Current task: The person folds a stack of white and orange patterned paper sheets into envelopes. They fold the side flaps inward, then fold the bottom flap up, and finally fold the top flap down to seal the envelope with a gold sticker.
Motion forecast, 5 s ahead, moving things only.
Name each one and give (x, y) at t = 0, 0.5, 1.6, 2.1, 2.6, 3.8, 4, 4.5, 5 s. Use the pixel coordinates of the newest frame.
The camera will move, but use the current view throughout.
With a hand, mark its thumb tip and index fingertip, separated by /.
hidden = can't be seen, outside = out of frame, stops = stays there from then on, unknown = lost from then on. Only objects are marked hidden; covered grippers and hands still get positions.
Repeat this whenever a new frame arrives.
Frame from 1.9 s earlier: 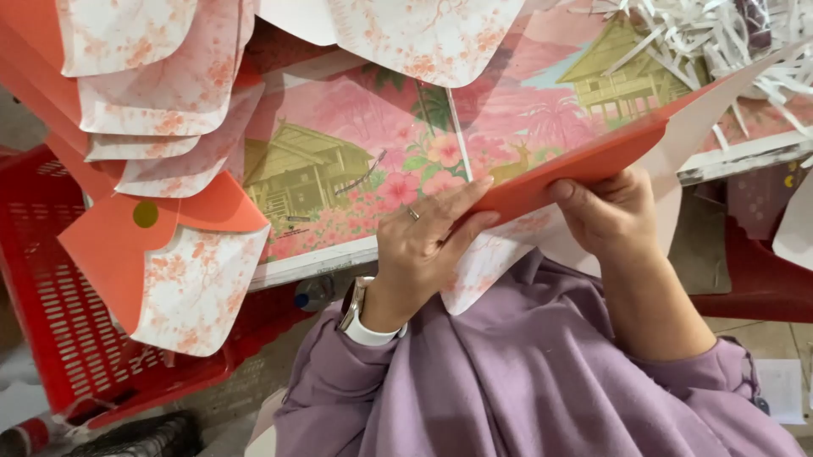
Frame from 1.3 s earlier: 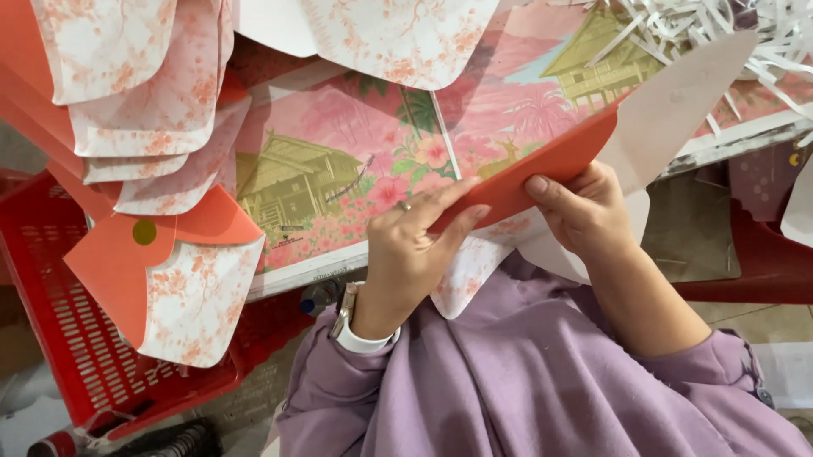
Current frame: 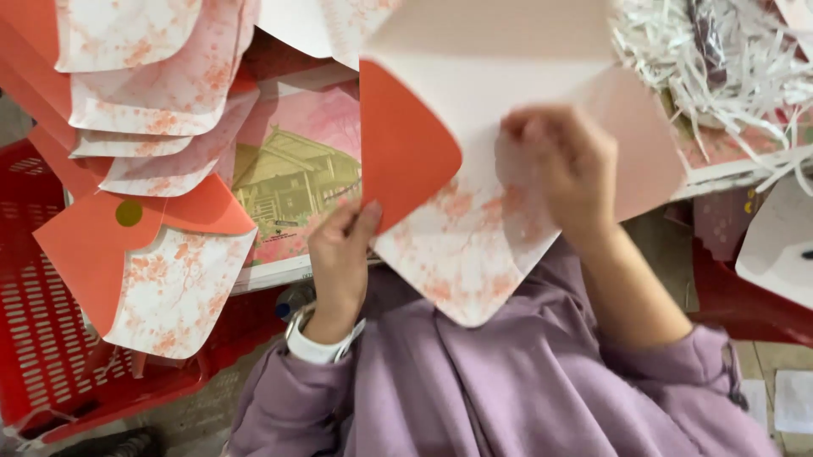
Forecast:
orange and white floral envelope: (480, 159) (447, 208) (460, 209) (447, 211) (441, 200) (439, 205) (437, 207) (450, 209) (428, 206)
left hand: (375, 207)/(377, 207) (356, 202)/(342, 167) (376, 206)/(351, 146) (374, 208)/(354, 178) (369, 193)/(357, 168) (417, 190)/(444, 158) (416, 191)/(442, 156) (440, 272)/(456, 242) (331, 269)/(327, 243)
right hand: (529, 118)/(511, 114) (496, 194)/(475, 180) (552, 145)/(539, 135) (526, 173)/(517, 144) (512, 165)/(498, 144) (467, 170)/(450, 142) (486, 155)/(468, 126) (458, 212)/(443, 193) (474, 202)/(461, 173)

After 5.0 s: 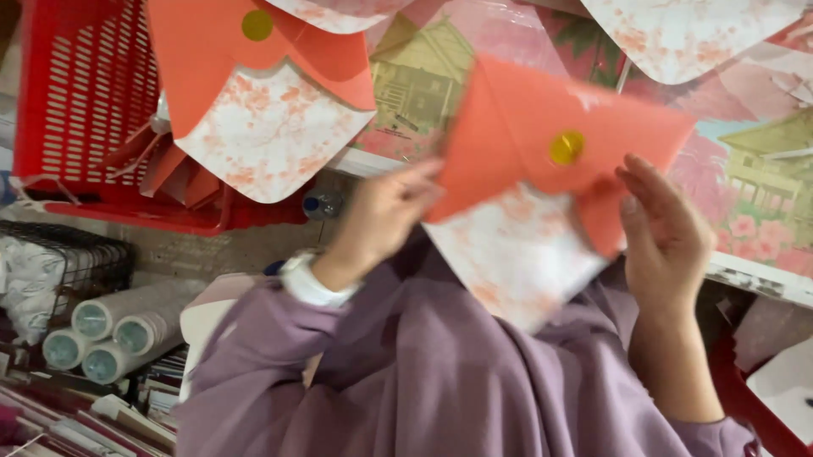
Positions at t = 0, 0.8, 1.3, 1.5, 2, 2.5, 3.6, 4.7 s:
orange and white floral envelope: (549, 178) (227, 86) (254, 66) stops
orange and white floral envelope: (686, 25) (686, 25) (686, 25) outside (578, 191) (555, 207) (586, 186) (571, 183)
left hand: (440, 190)/(441, 162) (138, 106)/(136, 88) (217, 8)/outside (432, 37)/outside (488, 141)/(518, 84) (457, 131)/(479, 114) (456, 121)/(465, 110) (505, 140)/(496, 125)
right hand: (631, 200)/(637, 164) (664, 285)/(672, 270) (704, 54)/(698, 35) (767, 65)/(733, 73) (595, 294)/(587, 292) (673, 170)/(677, 158) (663, 188)/(673, 164) (657, 196)/(663, 169)

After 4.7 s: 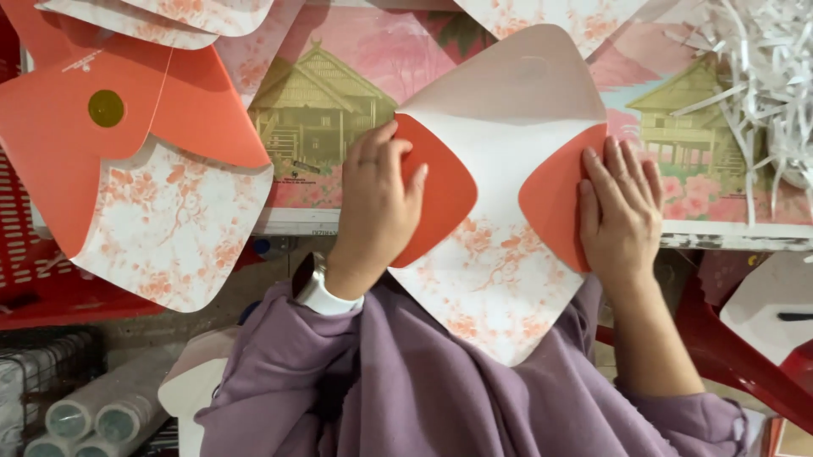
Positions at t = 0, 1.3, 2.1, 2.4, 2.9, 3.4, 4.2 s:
left hand: (422, 164)/(408, 152) (419, 130)/(404, 124) (407, 232)/(397, 204) (391, 235)/(390, 217) (413, 239)/(404, 206) (406, 262)/(398, 239) (406, 170)/(404, 151)
right hand: (589, 181)/(589, 152) (467, 189)/(473, 191) (470, 177)/(468, 182) (592, 160)/(584, 147) (603, 180)/(602, 149) (590, 178)/(588, 148) (588, 170)/(580, 156)

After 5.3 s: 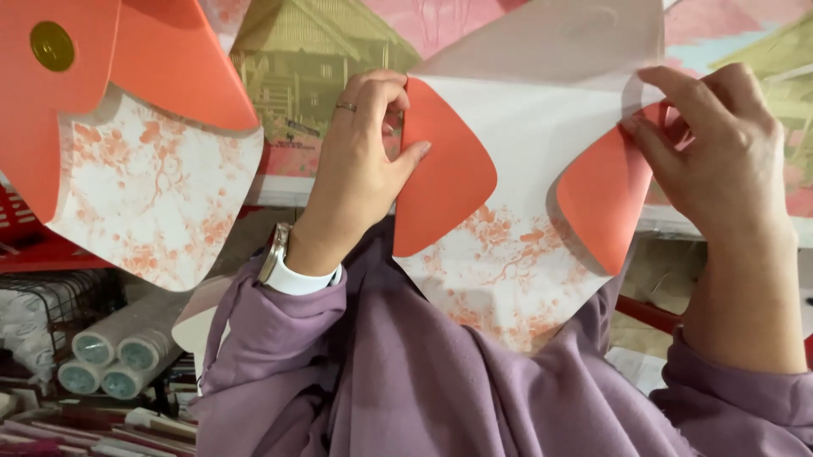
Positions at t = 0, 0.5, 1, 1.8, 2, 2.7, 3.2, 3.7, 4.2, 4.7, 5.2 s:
orange and white floral envelope: (523, 175) (515, 191) (518, 197) (523, 211) (523, 210) (530, 215) (515, 152) (517, 152) (111, 148) (115, 101) (115, 101)
orange and white floral envelope: outside outside outside outside outside outside outside outside outside outside (549, 214)
left hand: (424, 147)/(401, 116) (422, 156)/(396, 114) (423, 162)/(424, 116) (499, 185)/(550, 160) (492, 177)/(551, 160) (493, 247)/(542, 214) (356, 208)/(357, 156) (399, 201)/(369, 141) outside (188, 292)/(123, 210) (413, 152)/(436, 125)
right hand: (635, 113)/(645, 79) (625, 139)/(635, 76) (655, 160)/(663, 132) (604, 189)/(595, 155) (574, 199)/(567, 160) (542, 193)/(556, 138) (670, 150)/(675, 136) (620, 190)/(618, 154) (660, 28)/outside (760, 62)/(722, 86) (656, 215)/(643, 199)

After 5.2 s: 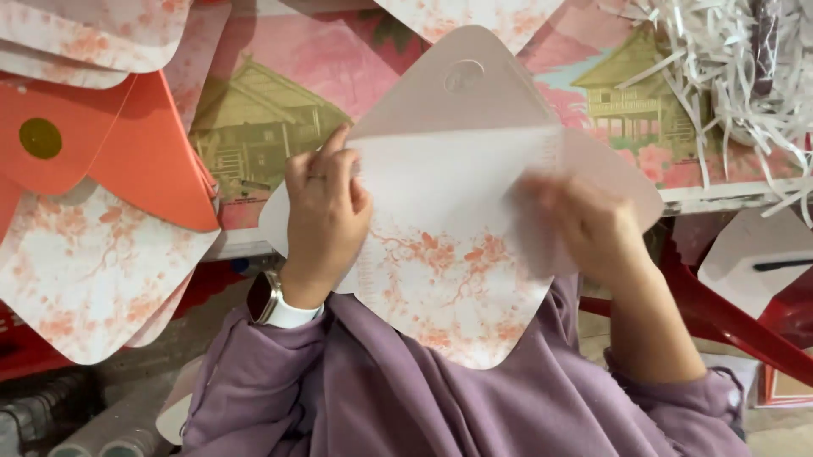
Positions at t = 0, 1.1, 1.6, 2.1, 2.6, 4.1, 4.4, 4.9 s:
orange and white floral envelope: (457, 209) (462, 187) (453, 182) (456, 187) (461, 187) (60, 244) (60, 205) (60, 205)
orange and white floral envelope: (470, 13) (470, 13) (470, 13) (470, 13) (470, 13) (470, 13) outside (448, 184)
left hand: (348, 185)/(359, 159) (342, 137)/(352, 129) (344, 200)/(339, 142) (368, 179)/(353, 147) (363, 170)/(385, 155) outside outside (346, 212)/(345, 151)
right hand: (550, 197)/(539, 188) (562, 173)/(577, 119) (556, 154)/(538, 135) (551, 158)/(532, 149) (531, 149)/(520, 127) (518, 74)/(506, 25) (529, 39)/(539, 52) (510, 313)/(484, 298)

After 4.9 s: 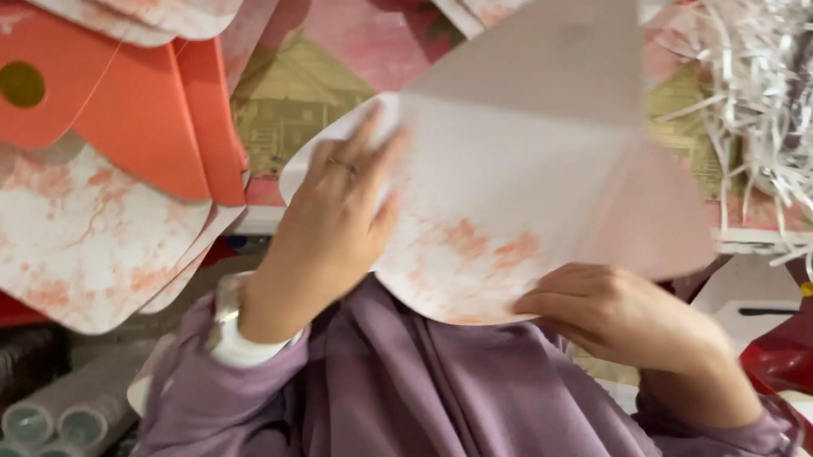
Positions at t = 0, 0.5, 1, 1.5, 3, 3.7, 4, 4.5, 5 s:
orange and white floral envelope: (508, 190) (498, 206) (495, 198) (501, 200) (525, 223) (562, 236) (560, 226) (566, 219) (559, 217)
left hand: (393, 203)/(406, 142) (389, 149)/(407, 137) (395, 133)/(397, 145) (398, 134)/(411, 124) (464, 209)/(452, 168) (505, 236)/(514, 193) (488, 245)/(493, 193) (473, 244)/(475, 198) (473, 248)/(475, 200)
right hand: (541, 327)/(514, 309) (614, 157)/(608, 145) (611, 138)/(606, 137) (640, 192)/(644, 160) (491, 228)/(484, 213) (498, 251)/(499, 243) (539, 232)/(537, 222) (605, 202)/(600, 187) (580, 205)/(572, 179)

